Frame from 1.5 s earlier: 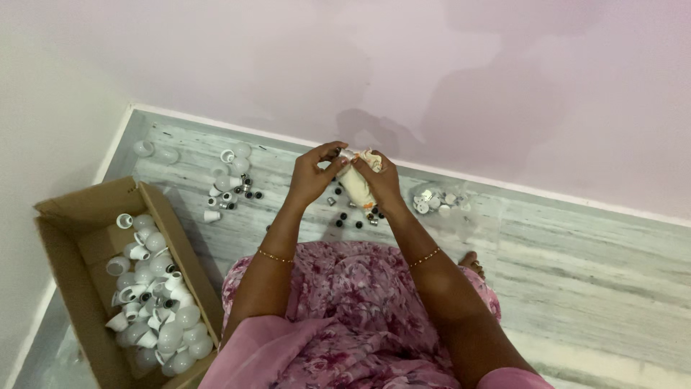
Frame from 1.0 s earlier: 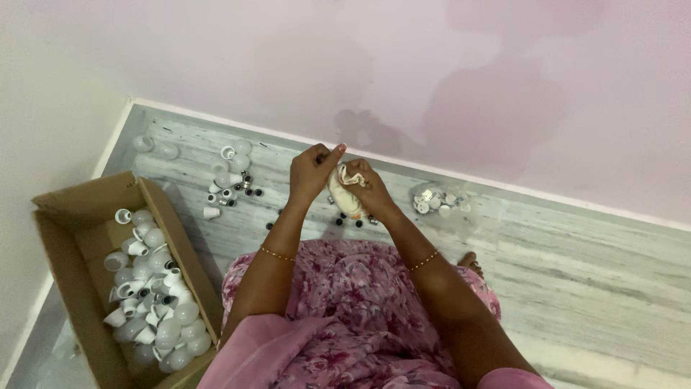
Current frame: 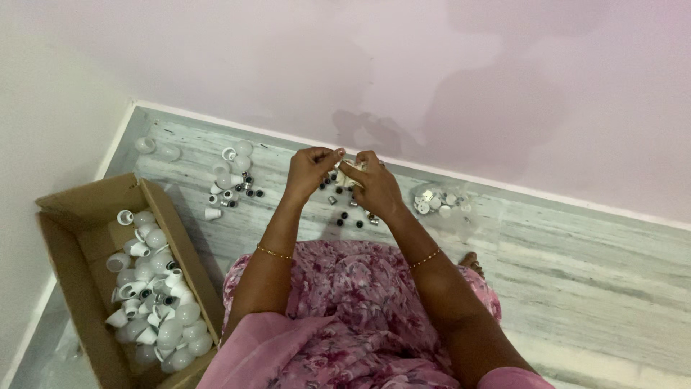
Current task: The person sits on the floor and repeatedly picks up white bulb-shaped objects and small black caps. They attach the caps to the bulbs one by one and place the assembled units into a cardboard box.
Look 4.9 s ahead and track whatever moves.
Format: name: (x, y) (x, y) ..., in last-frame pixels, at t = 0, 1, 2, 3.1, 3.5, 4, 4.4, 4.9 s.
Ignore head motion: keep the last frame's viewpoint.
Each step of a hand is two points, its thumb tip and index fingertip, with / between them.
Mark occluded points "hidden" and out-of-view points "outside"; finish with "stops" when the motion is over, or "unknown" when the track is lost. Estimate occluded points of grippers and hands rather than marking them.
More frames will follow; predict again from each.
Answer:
cream cloth with orange print: (349, 174) (363, 171) (380, 173) (347, 179) (351, 175) (363, 183) stops
silver and black bulb caps: hidden hidden hidden (332, 167) (334, 165) (352, 154) stops
left hand: (341, 152)/(339, 160) (192, 150)/(185, 142) (337, 234)/(338, 227) (340, 166)/(342, 157) (346, 159)/(345, 154) (349, 161)/(350, 153) stops
right hand: (358, 184)/(339, 163) (366, 163)/(360, 149) (387, 165)/(386, 154) (346, 178)/(347, 146) (347, 171)/(357, 144) (358, 161)/(356, 159) (356, 162)/(358, 151) (355, 164)/(355, 153)

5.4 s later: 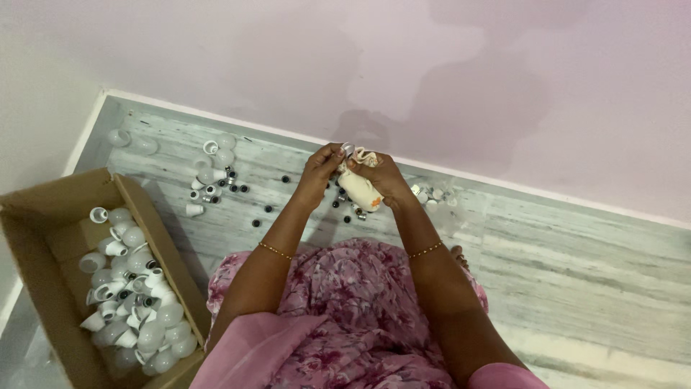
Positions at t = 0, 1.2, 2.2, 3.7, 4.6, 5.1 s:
cream cloth with orange print: (361, 184) (359, 180) (339, 183) (368, 184) (382, 178) (386, 171)
left hand: (341, 152)/(347, 150) (345, 158)/(342, 145) (331, 139)/(330, 165) (346, 229)/(344, 217) (347, 226)/(345, 218) (334, 218)/(334, 216)
right hand: (351, 161)/(350, 159) (357, 160)/(362, 140) (337, 175)/(358, 134) (375, 162)/(383, 147) (386, 157)/(395, 143) (393, 150)/(395, 145)

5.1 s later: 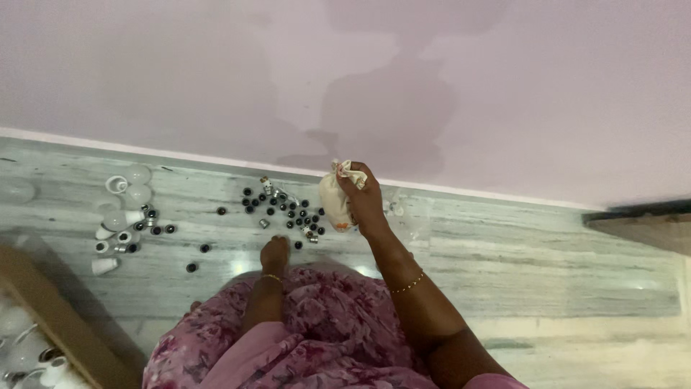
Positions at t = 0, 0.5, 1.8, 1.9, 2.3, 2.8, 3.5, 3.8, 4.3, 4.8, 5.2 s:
cream cloth with orange print: (336, 198) (315, 194) (303, 198) (311, 185) (282, 182) (289, 184) (294, 189) (301, 221) (311, 218) (296, 199) (308, 220)
silver and black bulb caps: hidden (266, 193) (276, 190) (267, 186) (270, 194) (278, 195) (278, 195) (295, 189) (294, 189) (281, 190) (291, 192)
left hand: (282, 242)/(282, 239) (272, 195)/(273, 187) (282, 188)/(281, 176) (279, 190)/(267, 171) (285, 192)/(268, 168) (284, 193)/(275, 166) (285, 196)/(279, 167) (291, 197)/(286, 169) (296, 195)/(296, 174) (286, 191)/(281, 179) (291, 197)/(286, 176)
right hand: (340, 175)/(340, 168) (324, 178)/(311, 168) (304, 188)/(302, 166) (312, 184)/(310, 159) (295, 206)/(286, 181) (293, 205)/(288, 182) (292, 207)/(284, 184) (291, 202)/(291, 184) (309, 186)/(296, 178) (295, 203)/(290, 178) (294, 203)/(292, 181)

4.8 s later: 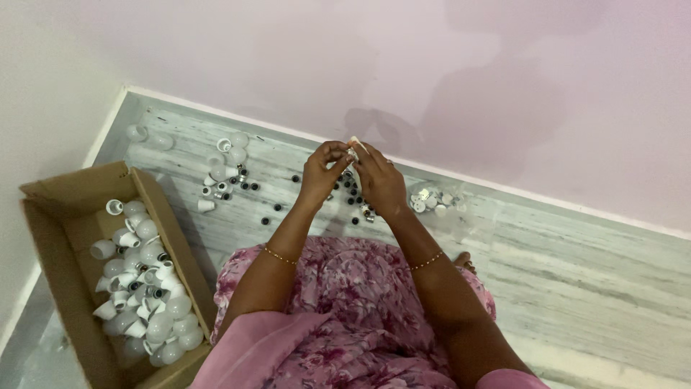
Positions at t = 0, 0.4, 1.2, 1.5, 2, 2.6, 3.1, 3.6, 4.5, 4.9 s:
cream cloth with orange print: (355, 162) (363, 186) (363, 178) (362, 176) (362, 179) (359, 180) (357, 185) (357, 187) (355, 184) (360, 188)
silver and black bulb caps: (345, 157) (353, 158) (344, 155) (344, 160) (344, 160) (350, 153) (348, 150) (346, 149) (349, 152) (316, 139)
left hand: (350, 158)/(348, 147) (352, 161)/(351, 142) (350, 160)/(348, 143) (354, 163)/(350, 147) (351, 159)/(349, 144) (357, 156)/(352, 142) (351, 157)/(350, 143) (348, 155)/(343, 131) (347, 157)/(350, 141) (312, 140)/(314, 128)
right hand: (354, 166)/(354, 141) (353, 168)/(356, 149) (360, 160)/(361, 146) (360, 162)/(358, 150) (359, 163)/(358, 152) (371, 155)/(365, 153) (356, 185)/(355, 154) (355, 186)/(353, 155) (355, 180)/(352, 153) (362, 186)/(350, 151)

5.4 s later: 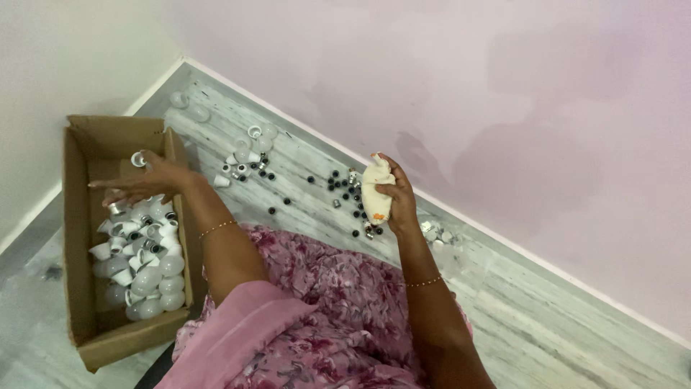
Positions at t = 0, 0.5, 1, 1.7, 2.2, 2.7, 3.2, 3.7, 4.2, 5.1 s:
cream cloth with orange print: (377, 190) (390, 175) (416, 182) (407, 179) (395, 160) (370, 176) (371, 192) (380, 194) stops
silver and black bulb caps: (337, 203) (337, 203) hidden hidden (374, 157) (358, 169) (370, 166) (377, 163) (377, 159) (380, 165)
left hand: (142, 149)/(97, 181) (264, 119)/(241, 101) (337, 207)/(336, 201) (339, 213)/(340, 213) (372, 160)/(370, 158) (364, 170)/(369, 165) (370, 168)/(373, 162) (372, 164)/(374, 158) (369, 156)/(376, 160) (379, 174)/(384, 158)
right hand: (377, 188)/(382, 154) (384, 170)/(395, 155) (407, 173)/(420, 164) (403, 170)/(411, 163) (392, 172)/(400, 151) (365, 178)/(375, 155) (371, 175)/(375, 162) (379, 173)/(379, 168) (380, 173)/(372, 171) (386, 174)/(383, 170)

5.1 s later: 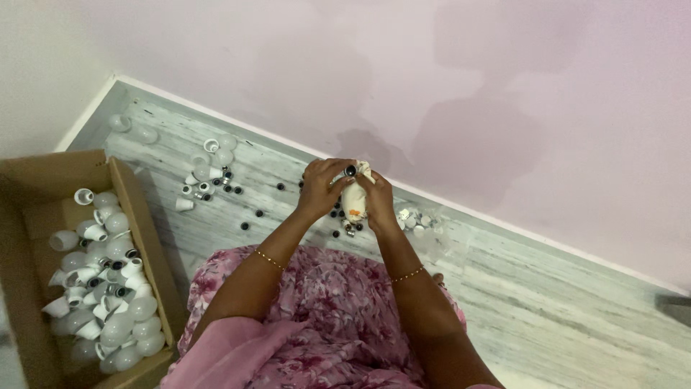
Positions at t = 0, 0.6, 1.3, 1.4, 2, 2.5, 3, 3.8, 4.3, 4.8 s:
cream cloth with orange print: (355, 194) (354, 197) (351, 192) (350, 194) (343, 196) (340, 180) (344, 199) (363, 181) (362, 179) (372, 197)
silver and black bulb caps: (349, 171) (344, 167) (338, 169) (336, 168) (333, 170) (329, 173) (340, 165) (224, 125) hidden hidden
left hand: (349, 177)/(352, 161) (345, 173)/(345, 157) (345, 175)/(341, 161) (343, 174)/(340, 160) (333, 161)/(337, 164) (331, 160)/(328, 176) (335, 169)/(345, 154) (217, 134)/(220, 126) (150, 169)/(148, 164) (193, 160)/(186, 162)
right hand: (357, 175)/(353, 171) (355, 180)/(350, 173) (353, 177)/(352, 169) (351, 178)/(350, 171) (345, 190)/(338, 174) (346, 193)/(334, 179) (345, 187)/(341, 172) (367, 176)/(358, 158) (367, 172)/(359, 156) (373, 187)/(368, 174)

